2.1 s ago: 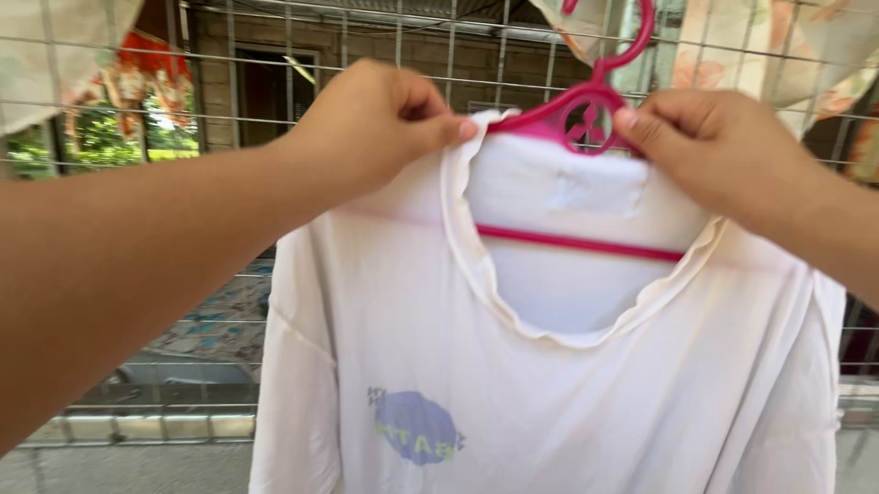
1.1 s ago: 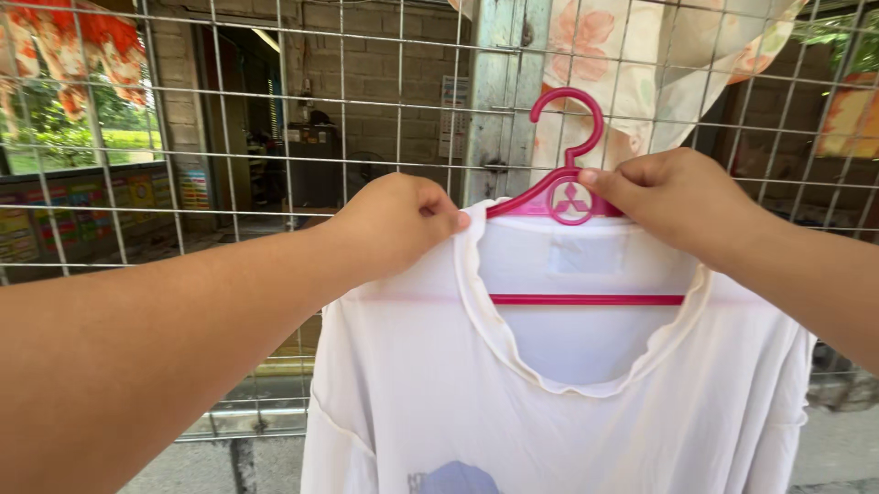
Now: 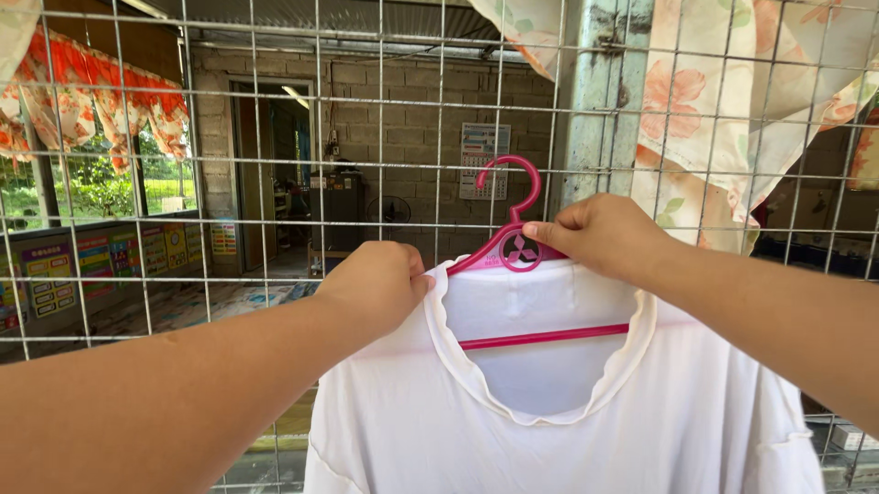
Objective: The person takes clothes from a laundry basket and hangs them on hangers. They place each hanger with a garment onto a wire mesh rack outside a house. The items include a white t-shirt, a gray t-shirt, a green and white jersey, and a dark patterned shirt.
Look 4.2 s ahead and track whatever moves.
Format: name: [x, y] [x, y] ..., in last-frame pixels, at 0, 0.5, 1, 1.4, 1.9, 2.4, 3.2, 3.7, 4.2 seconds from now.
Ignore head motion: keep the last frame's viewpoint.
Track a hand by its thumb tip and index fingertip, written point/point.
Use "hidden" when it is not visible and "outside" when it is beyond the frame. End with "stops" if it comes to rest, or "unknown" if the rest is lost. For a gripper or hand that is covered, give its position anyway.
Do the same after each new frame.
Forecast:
white t-shirt with blue hem: [549, 432] [518, 430] [521, 469] outside stops
pink hanger: [519, 250] [519, 248] [526, 279] [655, 218] stops
left hand: [429, 280]/[414, 284] [418, 310]/[417, 271] [444, 370]/[437, 285] outside/[376, 451] outside outside outside outside outside
right hand: [529, 233]/[568, 260] [545, 260]/[562, 258] [540, 306]/[533, 245] outside/[423, 467] outside outside outside outside outside

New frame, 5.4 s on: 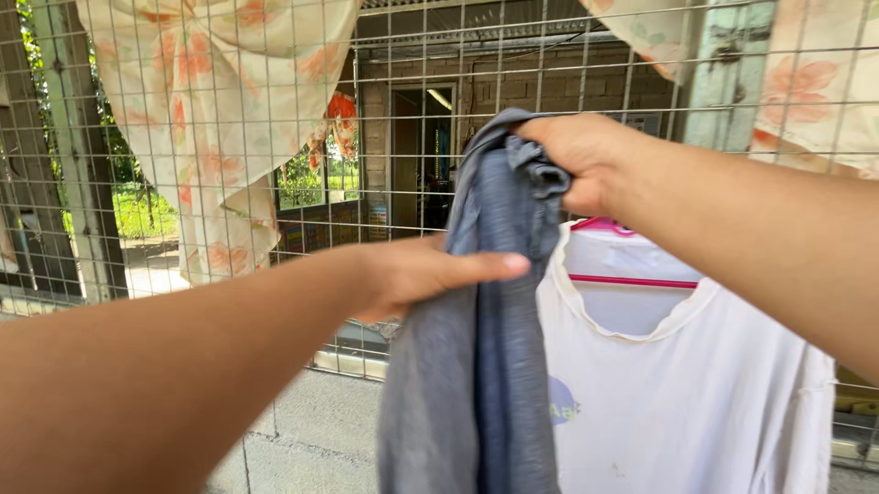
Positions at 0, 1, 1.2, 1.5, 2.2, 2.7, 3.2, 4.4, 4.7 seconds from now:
gray t-shirt: [474, 329] [782, 426] [866, 406] outside hidden hidden hidden hidden hidden
left hand: [514, 263]/[480, 259] [769, 455]/[708, 434] outside/[878, 468] outside unknown
right hand: [508, 126]/[493, 141] outside/[866, 162] outside outside unknown

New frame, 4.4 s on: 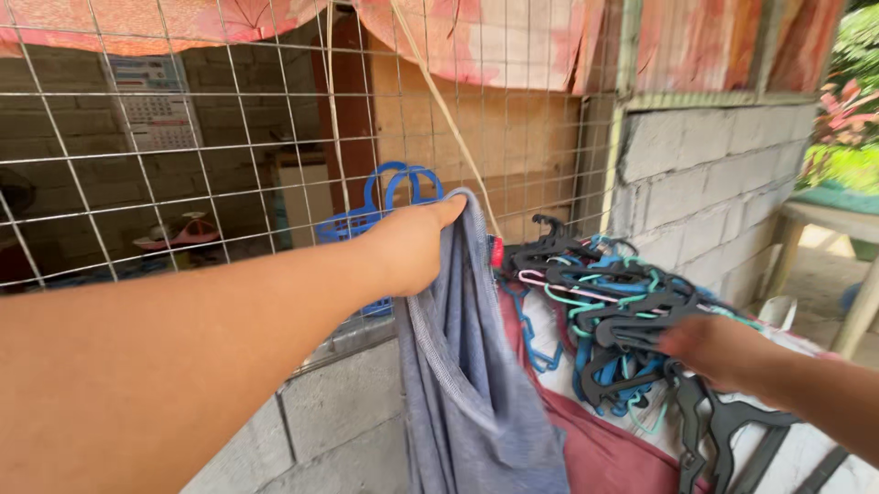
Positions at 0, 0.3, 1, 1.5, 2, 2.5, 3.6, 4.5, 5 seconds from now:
gray t-shirt: [467, 384] [520, 374] [571, 384] [532, 389] [502, 381] [432, 379] outside outside outside
black hanger: [728, 419] [753, 403] [747, 337] [764, 382] [703, 317] [479, 289] outside outside outside
left hand: [423, 250]/[463, 197] [496, 266]/[538, 229] [521, 319]/[567, 283] [501, 327]/[545, 293] [452, 338]/[495, 301] [424, 298]/[464, 253] outside outside outside
right hand: [668, 351]/[668, 350] [770, 434]/[746, 387] [763, 352]/[766, 354] [766, 400]/[773, 406] [702, 336]/[704, 338] [496, 311]/[492, 309] outside [146, 450]/[140, 381] outside

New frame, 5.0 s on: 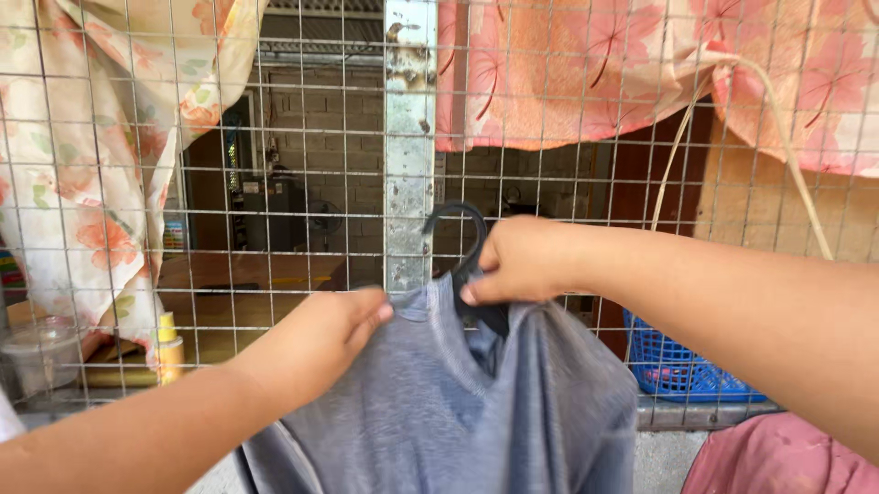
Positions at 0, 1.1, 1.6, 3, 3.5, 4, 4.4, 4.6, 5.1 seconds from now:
gray t-shirt: [433, 412] [472, 440] [486, 438] [240, 465] [131, 488] outside outside outside outside
black hanger: [474, 288] [515, 278] [502, 277] [252, 232] [121, 255] [77, 274] [61, 312] [66, 316] [22, 325]
left hand: [386, 307]/[380, 317] [322, 376]/[317, 320] [369, 335]/[370, 302] [248, 253]/[258, 249] [114, 283]/[123, 283] [73, 305]/[86, 307] [7, 347]/[13, 339] outside outside
right hand: [473, 302]/[499, 292] [529, 268]/[525, 284] [520, 273]/[514, 287] [483, 270]/[455, 285] [335, 336]/[352, 344] [234, 332]/[244, 332] [78, 336]/[110, 359] [85, 323]/[113, 354] [24, 319]/[66, 349]

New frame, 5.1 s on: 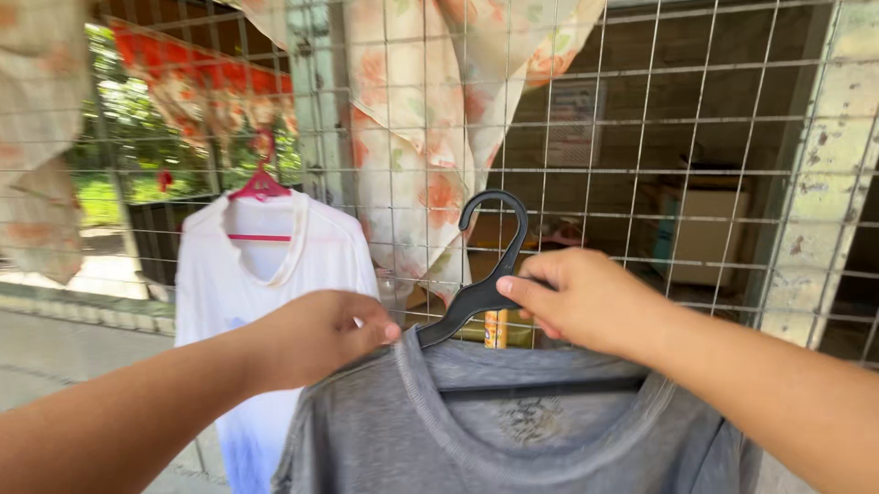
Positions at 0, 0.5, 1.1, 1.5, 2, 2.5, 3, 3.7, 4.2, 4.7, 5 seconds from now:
white t-shirt with blue hem: [268, 316] [268, 316] [283, 311] [248, 291] [269, 274] [295, 282] [305, 290] [315, 321] stops
pink hanger: [261, 187] [261, 187] [257, 184] [220, 184] [223, 188] [240, 182] [247, 183] [259, 186] stops
gray t-shirt: [508, 446] [518, 373] [470, 314] [388, 266] [365, 243] [373, 237] [369, 237] [366, 269] [359, 295] [285, 255] hidden
black hanger: [494, 291] [486, 212] [406, 189] [299, 165] [279, 169] [283, 154] [279, 159] [286, 182] [286, 180] [229, 177] hidden
left hand: [394, 335]/[383, 345] [360, 268]/[384, 236] [316, 273]/[334, 264] [293, 281]/[311, 273] [251, 228]/[271, 212] [270, 197]/[273, 171] [279, 200]/[274, 168] [267, 177]/[270, 142] [245, 241]/[242, 204] [173, 312]/[169, 269] [32, 411]/[35, 358]
right hand: [500, 285]/[536, 318] [495, 205]/[519, 234] [413, 184]/[435, 194] [322, 162]/[335, 173] [300, 164]/[311, 178] [301, 149]/[313, 163] [296, 151]/[304, 168] [299, 184]/[311, 192] [305, 187]/[313, 174] [182, 273]/[167, 251] [137, 369]/[131, 352]

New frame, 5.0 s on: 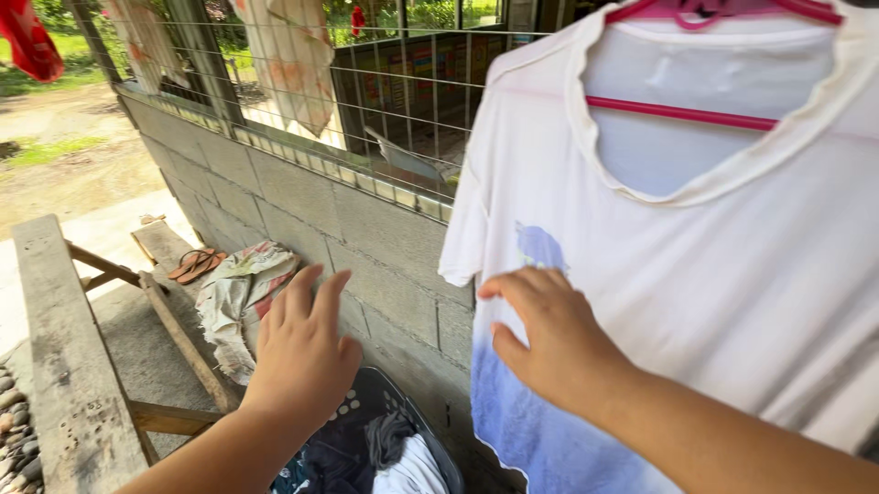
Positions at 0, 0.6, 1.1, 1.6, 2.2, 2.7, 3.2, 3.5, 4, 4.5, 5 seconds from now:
green and white jersey: hidden outside outside outside outside outside [351, 486] [390, 404] [334, 233] [293, 217] [409, 173]
left hand: [346, 339]/[342, 264] outside/[247, 469] outside/[301, 493] outside [401, 480]/[403, 489] outside [372, 439]/[379, 444] [353, 364]/[362, 373] [330, 288]/[342, 266] [287, 70]/[307, 91] [326, 96]/[332, 146]
right hand: [496, 328]/[484, 294] [385, 478]/[380, 460] outside/[397, 488] outside/[379, 490] outside outside/[387, 482] [386, 471]/[388, 446] [376, 402]/[382, 391] [311, 94]/[294, 107] [355, 111]/[343, 104] outside

